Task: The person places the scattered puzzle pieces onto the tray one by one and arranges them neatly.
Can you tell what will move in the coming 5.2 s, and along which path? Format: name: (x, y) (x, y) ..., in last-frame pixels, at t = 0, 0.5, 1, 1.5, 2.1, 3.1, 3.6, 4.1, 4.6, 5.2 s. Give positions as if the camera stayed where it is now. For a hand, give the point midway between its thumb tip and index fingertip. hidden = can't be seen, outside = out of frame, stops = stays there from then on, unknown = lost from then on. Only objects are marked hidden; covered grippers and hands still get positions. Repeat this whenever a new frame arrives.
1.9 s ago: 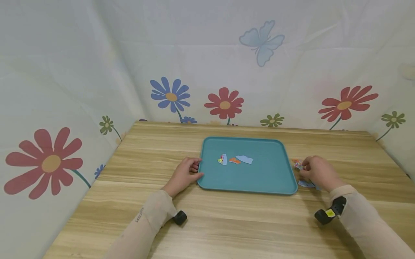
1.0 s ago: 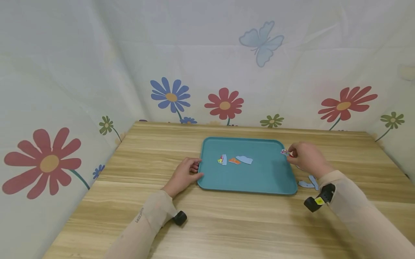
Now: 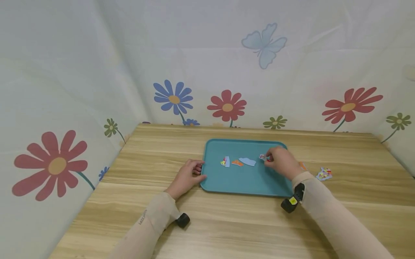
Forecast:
right hand: (261, 160) (257, 162) (258, 159) (268, 160) (289, 167) (303, 182) (301, 186) (298, 186) (297, 186) (299, 181)

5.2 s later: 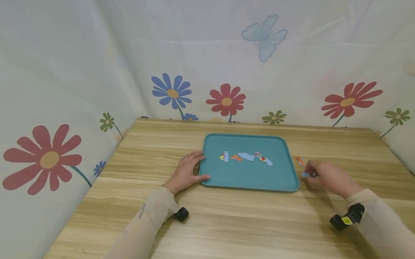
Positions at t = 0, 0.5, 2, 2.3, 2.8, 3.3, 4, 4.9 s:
small light blue puzzle piece: (305, 174) (301, 164) (276, 158) (274, 159) (275, 160) stops
right hand: (298, 176) (293, 165) (270, 158) (269, 159) (269, 159) (275, 156) (289, 159) (307, 170)

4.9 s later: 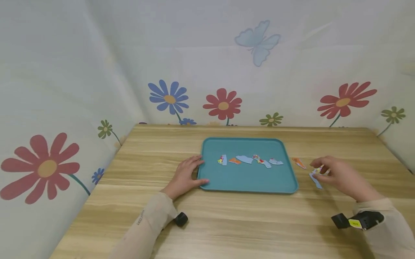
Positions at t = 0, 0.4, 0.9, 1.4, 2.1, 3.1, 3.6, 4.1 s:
long narrow light blue puzzle piece: (316, 181) (316, 181) (315, 179) (315, 179) (317, 178) (316, 174) (307, 167) (287, 162)
right hand: (304, 171) (307, 176) (307, 178) (306, 179) (308, 178) (307, 175) (299, 167) (279, 163)

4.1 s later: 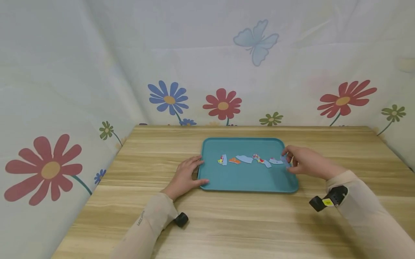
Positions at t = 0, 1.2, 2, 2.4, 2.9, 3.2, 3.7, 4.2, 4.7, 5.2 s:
long narrow light blue puzzle piece: (286, 161) (251, 172) (237, 178) (235, 179) stops
right hand: (278, 163) (246, 171) (232, 177) (231, 179) (232, 178) (237, 173) (249, 164) (263, 159) (277, 157) (287, 157)

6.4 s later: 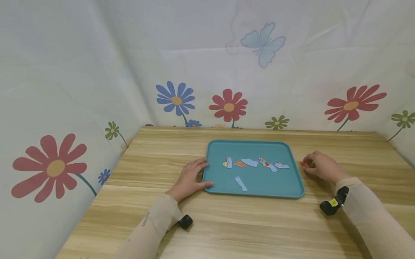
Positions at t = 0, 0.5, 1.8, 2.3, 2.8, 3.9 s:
long orange puzzle piece: (304, 165) (305, 165) (305, 165) (308, 164) (297, 163) (269, 175)
right hand: (297, 166) (298, 166) (298, 166) (299, 165) (289, 164) (263, 174)

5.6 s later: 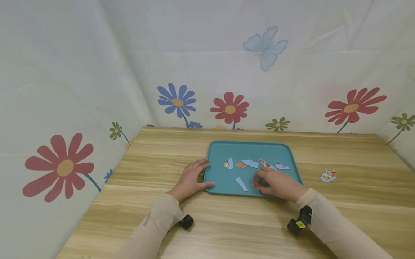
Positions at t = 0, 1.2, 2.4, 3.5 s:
right hand: (251, 183) (275, 168) (312, 161) (319, 173)

